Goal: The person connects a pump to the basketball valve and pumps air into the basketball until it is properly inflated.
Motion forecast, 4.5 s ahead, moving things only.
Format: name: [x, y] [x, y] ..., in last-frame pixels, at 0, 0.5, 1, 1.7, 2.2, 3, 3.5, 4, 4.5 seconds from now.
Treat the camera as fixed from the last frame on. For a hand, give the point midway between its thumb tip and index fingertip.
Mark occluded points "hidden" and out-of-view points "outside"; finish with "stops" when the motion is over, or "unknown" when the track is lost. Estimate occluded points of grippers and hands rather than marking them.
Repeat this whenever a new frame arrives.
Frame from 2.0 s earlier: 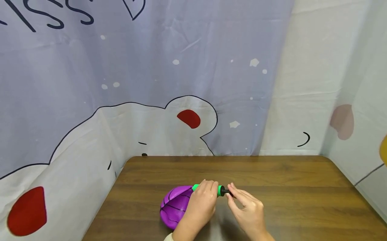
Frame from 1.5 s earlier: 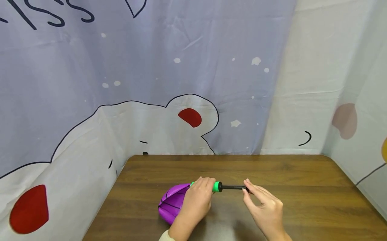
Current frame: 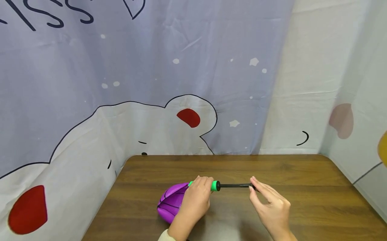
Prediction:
right hand: [248, 183] [239, 187] [228, 193] [250, 184] [229, 189] [244, 185] [244, 185] [228, 190] [246, 186]

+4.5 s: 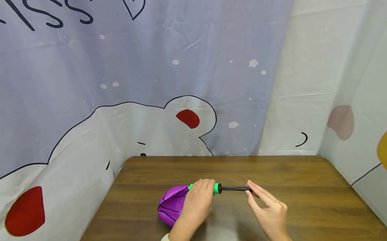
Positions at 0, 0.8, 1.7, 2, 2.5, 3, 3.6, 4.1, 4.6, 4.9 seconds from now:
right hand: [245, 187] [231, 189] [251, 183] [245, 187] [225, 190] [238, 188] [243, 187] [225, 192] [235, 191] [244, 187]

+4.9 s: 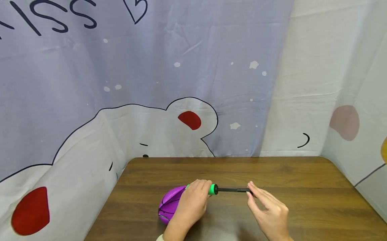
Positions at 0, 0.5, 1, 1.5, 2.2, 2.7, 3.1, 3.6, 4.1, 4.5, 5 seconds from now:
right hand: [246, 188] [243, 187] [224, 192] [239, 189] [236, 192] [227, 192] [245, 187] [243, 187] [225, 194] [237, 189] [247, 186]

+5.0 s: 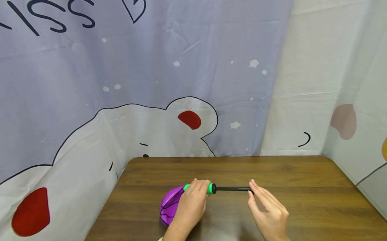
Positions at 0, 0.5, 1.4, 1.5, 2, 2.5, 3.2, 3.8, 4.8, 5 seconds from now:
right hand: [248, 186] [227, 192] [250, 184] [250, 184] [233, 191] [229, 192] [246, 187] [223, 194] [246, 187] [242, 191]

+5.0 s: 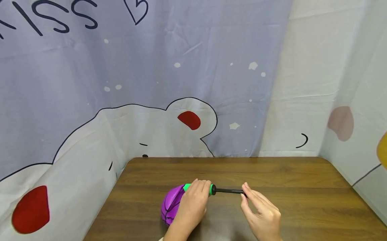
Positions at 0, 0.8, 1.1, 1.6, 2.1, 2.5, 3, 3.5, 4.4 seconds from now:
left hand: [204, 187] [206, 189] [199, 188] [201, 186] [208, 189] [203, 188] [202, 185] [213, 188] [204, 185]
right hand: [241, 189] [229, 193] [240, 188] [239, 188] [222, 192] [237, 188] [245, 185] [230, 193] [248, 186]

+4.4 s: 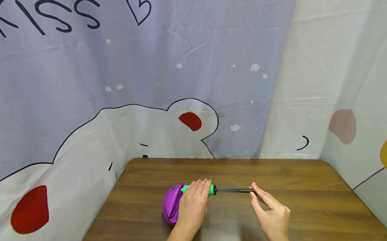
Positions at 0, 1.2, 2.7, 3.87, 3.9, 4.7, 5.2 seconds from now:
left hand: [205, 186] [207, 187] [208, 187] [215, 190] [215, 190] [206, 188] [215, 191]
right hand: [249, 188] [240, 188] [238, 188] [230, 193] [230, 193] [248, 188] [234, 195]

